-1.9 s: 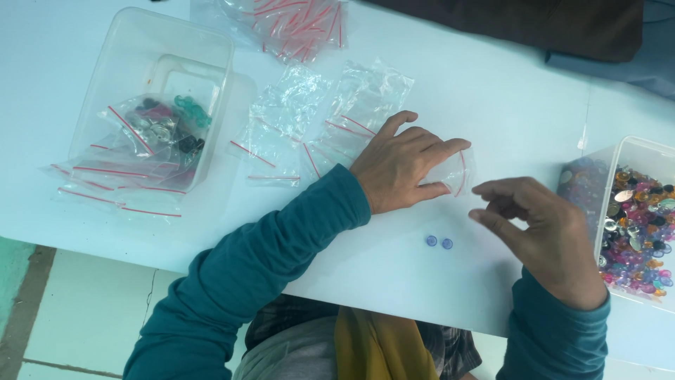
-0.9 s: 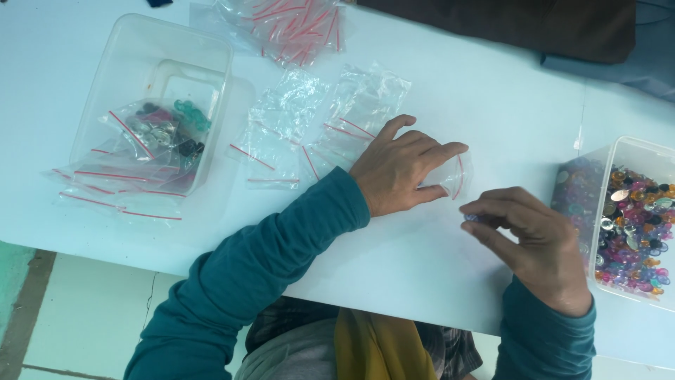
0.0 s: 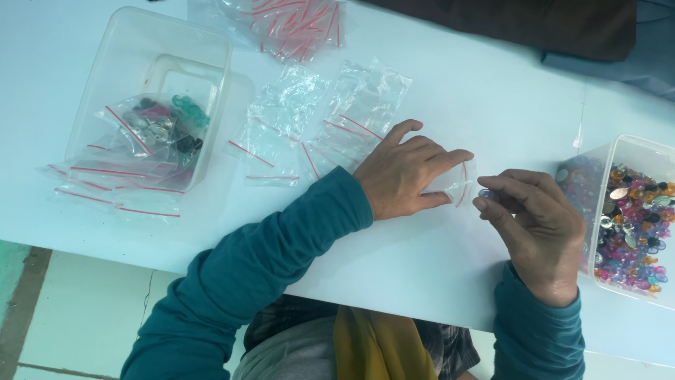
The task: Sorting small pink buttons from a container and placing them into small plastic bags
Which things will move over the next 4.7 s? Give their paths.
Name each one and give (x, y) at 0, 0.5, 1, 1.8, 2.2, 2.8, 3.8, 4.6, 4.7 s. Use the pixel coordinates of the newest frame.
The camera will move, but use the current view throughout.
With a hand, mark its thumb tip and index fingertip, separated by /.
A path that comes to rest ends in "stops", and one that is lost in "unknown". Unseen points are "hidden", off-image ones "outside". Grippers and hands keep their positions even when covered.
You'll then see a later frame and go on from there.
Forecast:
small zip bag of purple buttons: (455, 183) (453, 175) (463, 143) (470, 146) (474, 149) (470, 136) (474, 143) stops
left hand: (451, 199)/(467, 157) (457, 194)/(467, 149) (443, 170)/(452, 145) (447, 150)/(447, 150) (445, 158)/(445, 154) (448, 149)/(442, 147) (447, 155)/(436, 161) (451, 158)/(441, 164) (452, 166)/(446, 161)
right hand: (478, 201)/(488, 182) (457, 197)/(471, 186) (505, 143)/(530, 106) (458, 158)/(456, 157) (450, 164)/(450, 161) (457, 155)/(454, 158) (454, 161)/(452, 166) (458, 160)/(459, 164) (457, 161)/(460, 165)

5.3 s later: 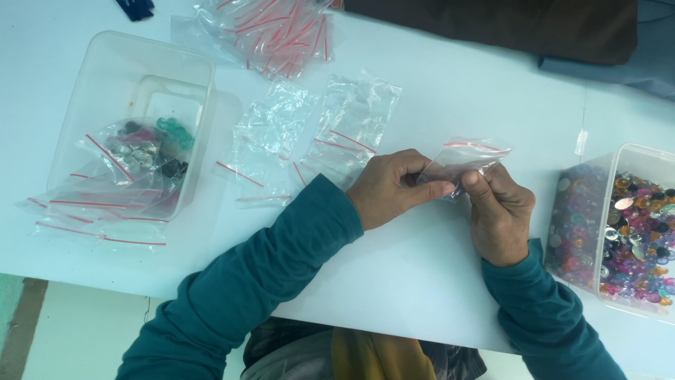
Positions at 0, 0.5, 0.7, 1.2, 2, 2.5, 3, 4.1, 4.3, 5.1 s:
small zip bag of purple buttons: (460, 166) (454, 156) (459, 161) (460, 173) (466, 176) (463, 167) (458, 175) (465, 181) (467, 184) (452, 182)
left hand: (446, 189)/(439, 183) (448, 183)/(444, 181) (449, 193)/(442, 188) (449, 204)/(437, 201) (456, 206)/(442, 206) (451, 197)/(439, 198) (452, 181)/(441, 183) (451, 185)/(449, 178) (454, 189)/(449, 184) (449, 172)/(446, 167)
right hand: (468, 170)/(454, 176) (465, 172)/(455, 183) (450, 177)/(448, 179) (446, 186)/(448, 182) (442, 188)/(446, 183) (477, 170)/(471, 175) (494, 170)/(474, 188) (460, 183)/(463, 177) (429, 197)/(437, 192) (432, 194)/(434, 193)

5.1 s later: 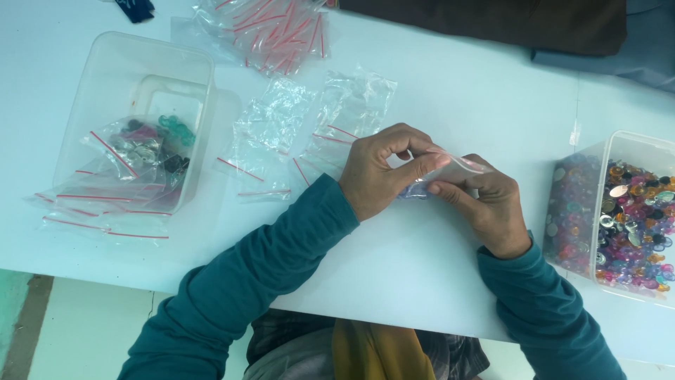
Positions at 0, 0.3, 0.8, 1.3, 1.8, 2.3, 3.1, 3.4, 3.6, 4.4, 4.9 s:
small zip bag of purple buttons: (447, 172) (450, 162) (459, 180) (456, 186) (458, 185) (459, 176) (458, 167) (454, 163) (453, 164) (457, 164) (461, 166)
left hand: (443, 161)/(441, 157) (441, 159)/(437, 157) (449, 181)/(446, 178) (451, 184)/(446, 183) (449, 178)/(439, 180) (443, 167)/(438, 171) (435, 157)/(434, 154) (433, 153)/(430, 149) (432, 154)/(429, 151) (437, 155)/(433, 156) (439, 159)/(436, 157)
right hand: (429, 185)/(431, 184) (451, 175)/(452, 172) (472, 177)/(477, 171) (460, 184)/(468, 180) (471, 182)/(477, 176) (485, 169)/(488, 170) (496, 159)/(502, 161) (489, 159)/(492, 159) (493, 157)/(495, 158) (495, 161)/(494, 162) (498, 164)/(498, 162)

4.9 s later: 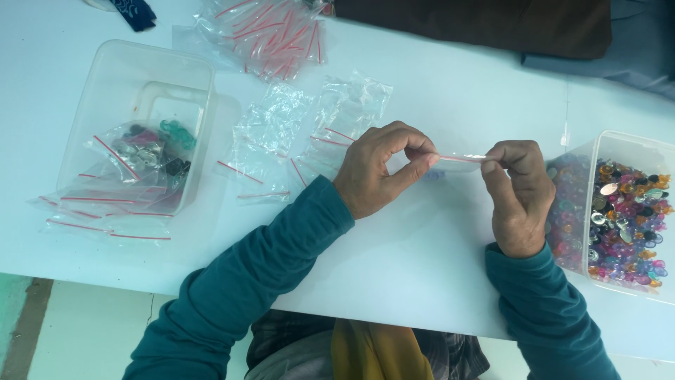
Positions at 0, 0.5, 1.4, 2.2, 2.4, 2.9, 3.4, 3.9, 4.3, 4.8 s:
small zip bag of purple buttons: (456, 166) (458, 171) (434, 172) (275, 155) (207, 113) (152, 120) (152, 106) hidden hidden hidden
small zip bag of silver buttons: (134, 156) (134, 156) (134, 156) (134, 156) (131, 156) (124, 154) (115, 152) (101, 154) (92, 104) (77, 132)
small zip bag of pink buttons: (146, 137) (146, 137) hidden hidden hidden hidden hidden hidden (116, 146) (100, 163)
left hand: (433, 158)/(431, 157) (436, 165)/(439, 160) (419, 160)/(423, 149) (139, 163)/(163, 138) (75, 159)/(104, 115) (115, 124)/(113, 127) (126, 184)/(129, 173) (83, 146)/(61, 136) (102, 190)/(123, 166) (73, 147)/(74, 141)
right hand: (492, 163)/(491, 162) (426, 184)/(435, 182) (388, 182)/(392, 180) (250, 163)/(254, 155) (152, 117)/(161, 105) (79, 156)/(99, 116) (133, 120)/(105, 131) (91, 156)/(102, 141) (89, 73)/(100, 69) (115, 126)/(47, 80)

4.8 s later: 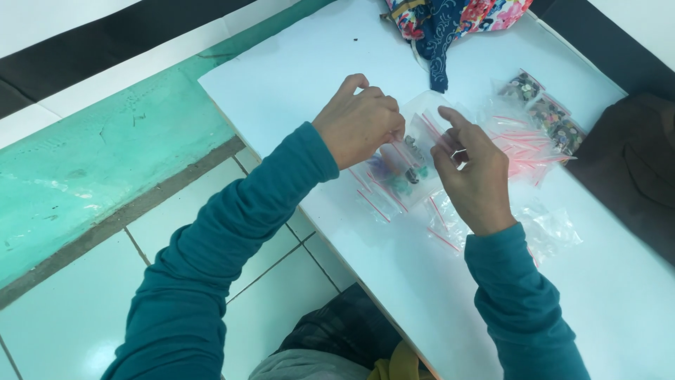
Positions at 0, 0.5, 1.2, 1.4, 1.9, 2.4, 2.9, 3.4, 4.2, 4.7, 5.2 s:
small zip bag of silver buttons: (420, 139) (397, 173) hidden hidden hidden hidden hidden hidden hidden hidden hidden
small zip bag of pink buttons: (392, 156) (383, 150) (391, 172) (396, 167) (406, 156) stops
left hand: (390, 139)/(393, 136) (357, 151)/(372, 149) (375, 153)/(398, 155) (417, 148)/(444, 148) outside outside outside outside outside outside outside
right hand: (439, 150)/(444, 111) (401, 196)/(395, 168) (405, 222)/(414, 169) (485, 242)/(497, 187) outside outside outside outside outside outside outside

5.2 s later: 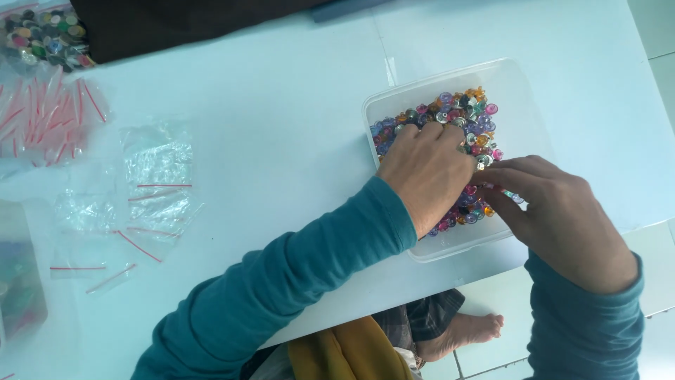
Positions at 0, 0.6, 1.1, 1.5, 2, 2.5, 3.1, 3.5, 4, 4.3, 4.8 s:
small pink button: hidden hidden (428, 159) (275, 174) stops
small pink button: hidden hidden hidden hidden hidden hidden hidden hidden (446, 150) (318, 206) (248, 212)
left hand: (455, 166)/(456, 177) (456, 188)/(459, 176) (401, 192)/(387, 161) (239, 185)/(228, 181) (247, 185)/(238, 178) (247, 191)/(240, 178) (434, 151)/(439, 149) (444, 142)/(438, 150) (447, 152)/(432, 144) (318, 208)/(311, 201) (247, 217)/(245, 208)
right hand: (486, 198)/(477, 175) (477, 199)/(475, 183) (417, 176)/(427, 161) (259, 193)/(245, 183) (257, 188)/(237, 163) (258, 216)/(233, 198) (460, 154)/(451, 130) (462, 154)/(454, 137) (459, 148)/(457, 133) (425, 178)/(425, 159) (254, 226)/(245, 220)

